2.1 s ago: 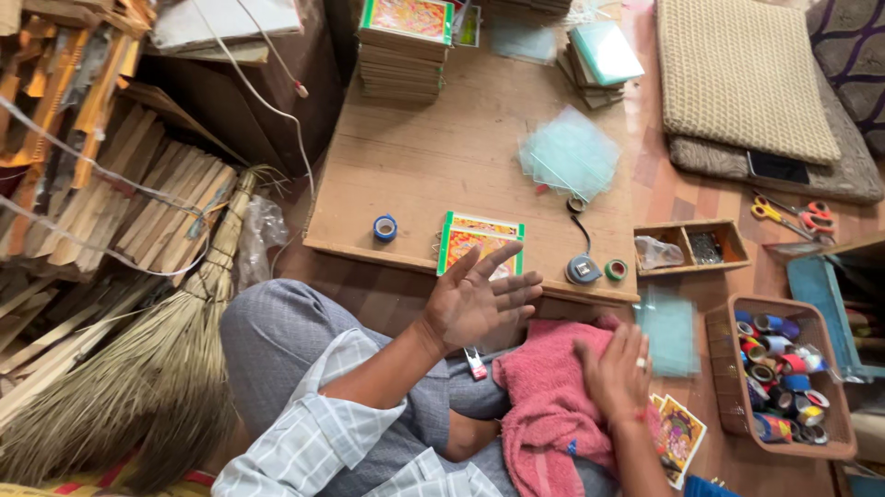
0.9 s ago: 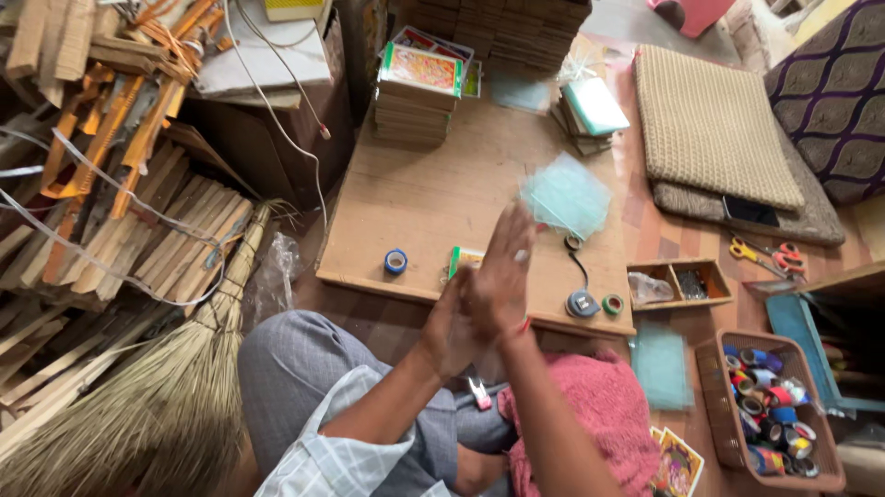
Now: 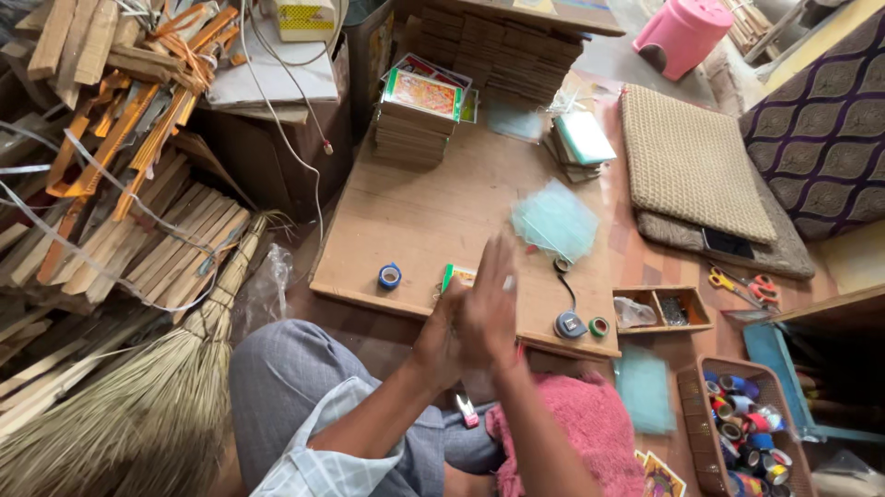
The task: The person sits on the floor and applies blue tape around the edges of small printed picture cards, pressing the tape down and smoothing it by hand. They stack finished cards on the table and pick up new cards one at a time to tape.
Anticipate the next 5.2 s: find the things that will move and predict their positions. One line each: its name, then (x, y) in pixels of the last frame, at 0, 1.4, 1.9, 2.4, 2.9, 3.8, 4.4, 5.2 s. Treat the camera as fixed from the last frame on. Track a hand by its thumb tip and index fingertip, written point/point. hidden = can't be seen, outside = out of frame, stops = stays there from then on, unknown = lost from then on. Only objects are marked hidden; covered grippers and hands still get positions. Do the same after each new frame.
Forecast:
clear glass pane: (459, 351) (436, 350) (435, 336) (440, 345) (437, 347) (452, 339) (445, 359) (443, 347)
left hand: (449, 283)/(493, 286) (421, 284)/(469, 273) (423, 269)/(459, 262) (432, 279)/(478, 268) (432, 272)/(471, 264) (393, 264)/(471, 256) (446, 285)/(487, 288) (436, 282)/(482, 276)
right hand: (458, 280)/(496, 238) (428, 277)/(462, 235) (425, 264)/(470, 213) (431, 278)/(465, 237) (410, 341)/(449, 278) (511, 332)/(501, 326) (403, 384)/(451, 322) (434, 261)/(462, 220)

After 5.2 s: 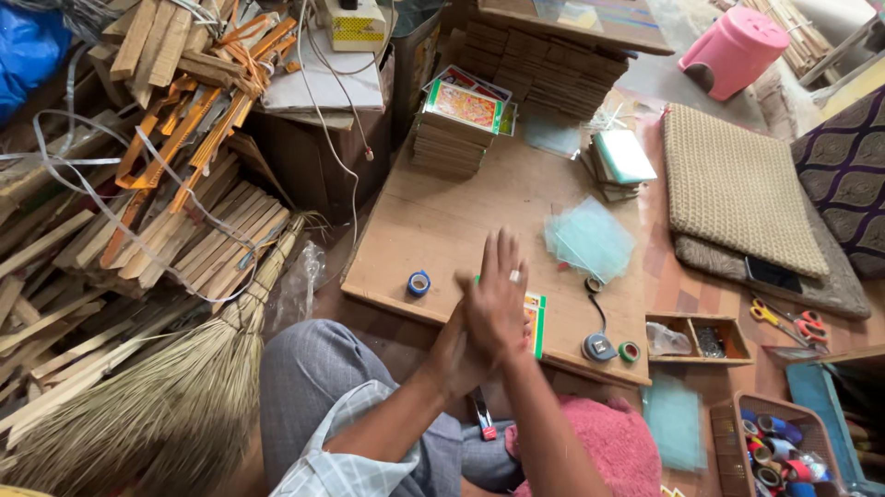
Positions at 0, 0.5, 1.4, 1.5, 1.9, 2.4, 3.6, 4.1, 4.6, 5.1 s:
clear glass pane: (470, 359) (467, 354) (443, 341) (451, 345) (442, 353) (454, 347) (450, 350) (475, 347) (492, 350) (494, 360)
left hand: (467, 293)/(513, 291) (465, 288)/(502, 287) (444, 274)/(478, 266) (451, 278)/(486, 274) (442, 278)/(489, 275) (440, 286)/(489, 277) (447, 280)/(495, 278) (440, 274)/(497, 273) (488, 302)/(529, 334) (472, 286)/(514, 294)
right hand: (467, 272)/(497, 233) (475, 289)/(514, 251) (393, 397)/(449, 325) (404, 403)/(452, 326) (425, 314)/(466, 268) (454, 283)/(495, 231) (450, 314)/(480, 260) (505, 383)/(493, 370) (566, 367)/(563, 348) (529, 377)/(521, 364)

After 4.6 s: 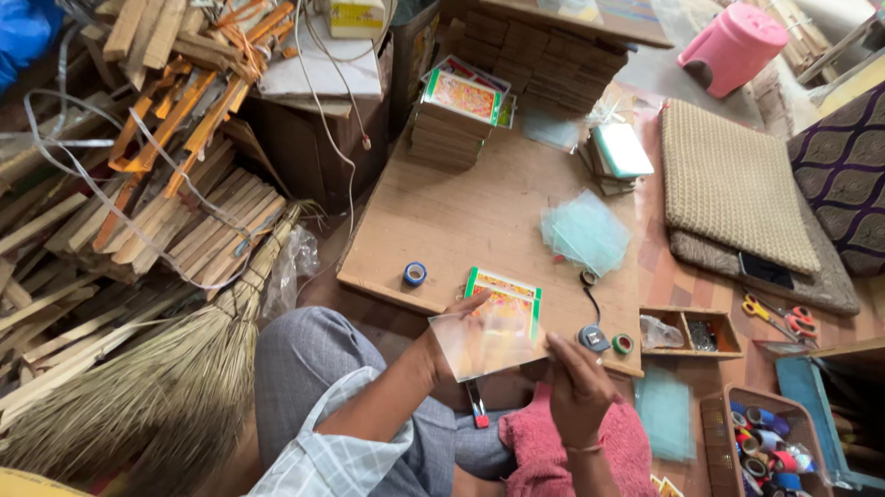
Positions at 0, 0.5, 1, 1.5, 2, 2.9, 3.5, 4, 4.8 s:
clear glass pane: (487, 338) (488, 348) (472, 349) (454, 342) (452, 343) (463, 344) (468, 344) (458, 335) (501, 315)
left hand: (483, 292)/(523, 323) (467, 275)/(510, 283) (466, 278)/(508, 282) (457, 279)/(492, 281) (449, 288)/(478, 277) (465, 279)/(500, 283) (465, 279)/(506, 291) (440, 261)/(482, 266) (471, 329)/(466, 299)
right hand: (559, 356)/(557, 338) (523, 366)/(515, 353) (433, 380)/(473, 323) (450, 324)/(479, 284) (459, 282)/(492, 246) (452, 353)/(478, 304) (454, 328)/(493, 281) (421, 457)/(473, 388) (539, 342)/(547, 333)

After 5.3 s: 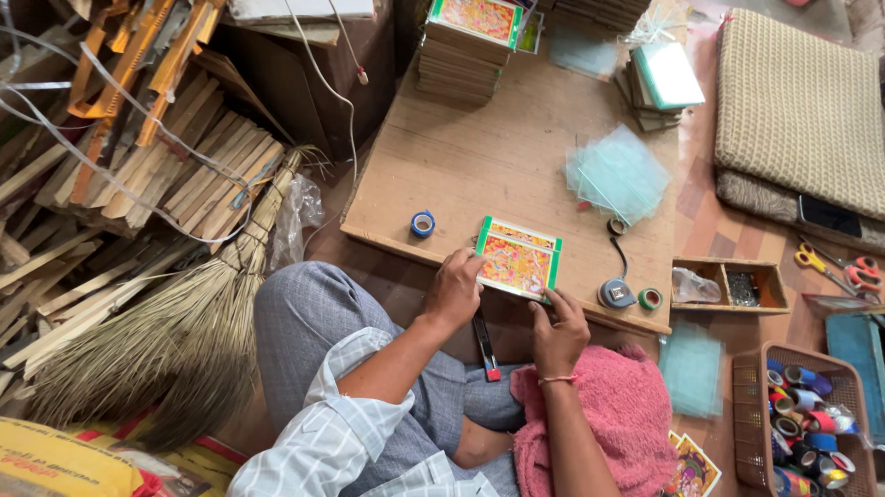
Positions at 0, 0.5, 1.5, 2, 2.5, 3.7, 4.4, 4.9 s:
blue tape roll: (422, 224) (422, 224) (422, 224) (422, 222) (518, 310) (470, 295) (462, 280) (461, 279)
left hand: (476, 285)/(484, 259) (477, 282)/(480, 268) (482, 285)/(479, 274) (431, 231)/(428, 221) (503, 325)/(508, 311) (489, 302)/(471, 296) (481, 282)/(473, 277) (481, 280)/(472, 276)
right hand: (535, 304)/(548, 288) (543, 299)/(551, 288) (550, 298)/(555, 286) (548, 300)/(555, 286) (562, 319)/(536, 307) (540, 304)/(544, 303) (560, 298)/(562, 302) (560, 297)/(561, 300)

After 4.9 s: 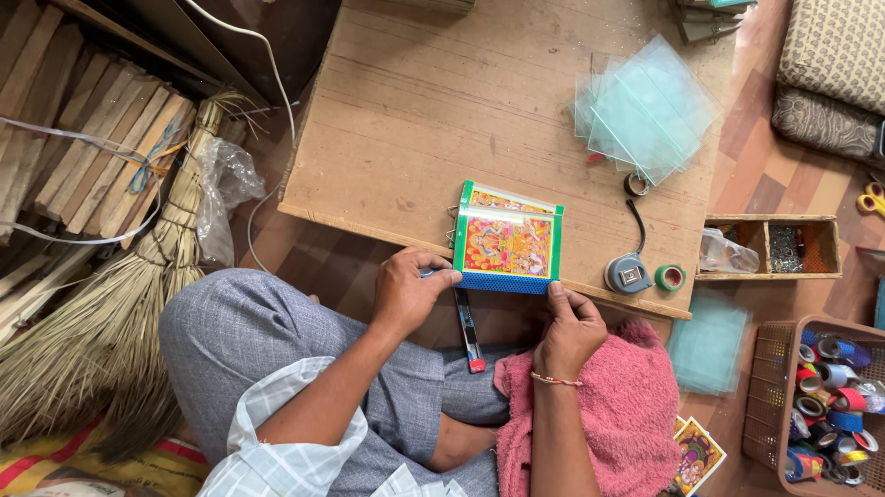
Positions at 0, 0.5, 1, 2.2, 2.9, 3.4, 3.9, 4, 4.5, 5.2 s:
colourful picture card with green edges: (507, 246) (507, 246) (507, 246) (507, 246) (507, 246) (512, 256) (526, 263) (519, 261) (510, 242) (523, 242)
blue tape roll: (430, 275) (429, 275) (428, 274) hidden hidden hidden (541, 331) (555, 345) (570, 300) (578, 289)
left hand: (455, 275)/(445, 268) (455, 276)/(446, 270) (454, 275)/(446, 270) (456, 269)/(449, 268) (458, 272)/(451, 268) (468, 294)/(464, 298) (479, 301)/(466, 272) (485, 260)/(468, 214) (490, 222)/(489, 205) (497, 208)/(490, 211)
right hand: (556, 285)/(558, 288) (557, 283)/(558, 290) (556, 282)/(556, 290) (515, 305)/(522, 280) (536, 323)/(547, 286) (495, 285)/(496, 296) (537, 306)/(539, 303) (554, 300)/(555, 287) (539, 261)/(544, 255) (579, 249)/(578, 254)

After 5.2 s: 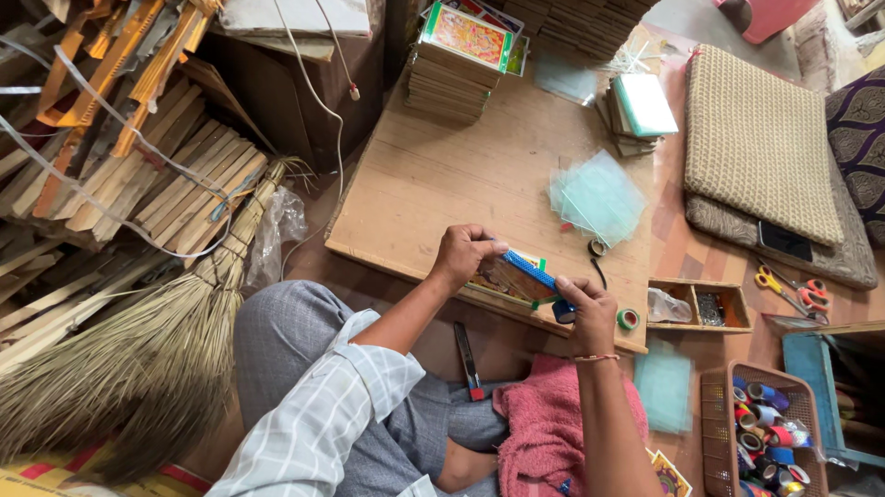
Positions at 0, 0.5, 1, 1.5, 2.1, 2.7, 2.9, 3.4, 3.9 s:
colourful picture card with green edges: (520, 277) (521, 277) (513, 276) (512, 274) (502, 271) (536, 292) (533, 288) (530, 285) (523, 283)
left hand: (505, 245)/(500, 248) (506, 241)/(501, 247) (506, 243)/(499, 248) (505, 241)/(497, 249) (496, 220)/(490, 207) (528, 290)/(555, 273) (558, 301)/(568, 289) (565, 301)/(567, 295) (488, 254)/(492, 253)
right hand: (563, 281)/(562, 286) (566, 279)/(564, 285) (526, 260)/(534, 266) (532, 264)/(552, 249) (520, 273)/(517, 253) (586, 293)/(578, 295) (586, 293)/(583, 295) (583, 291)/(579, 291) (571, 287)/(591, 279)

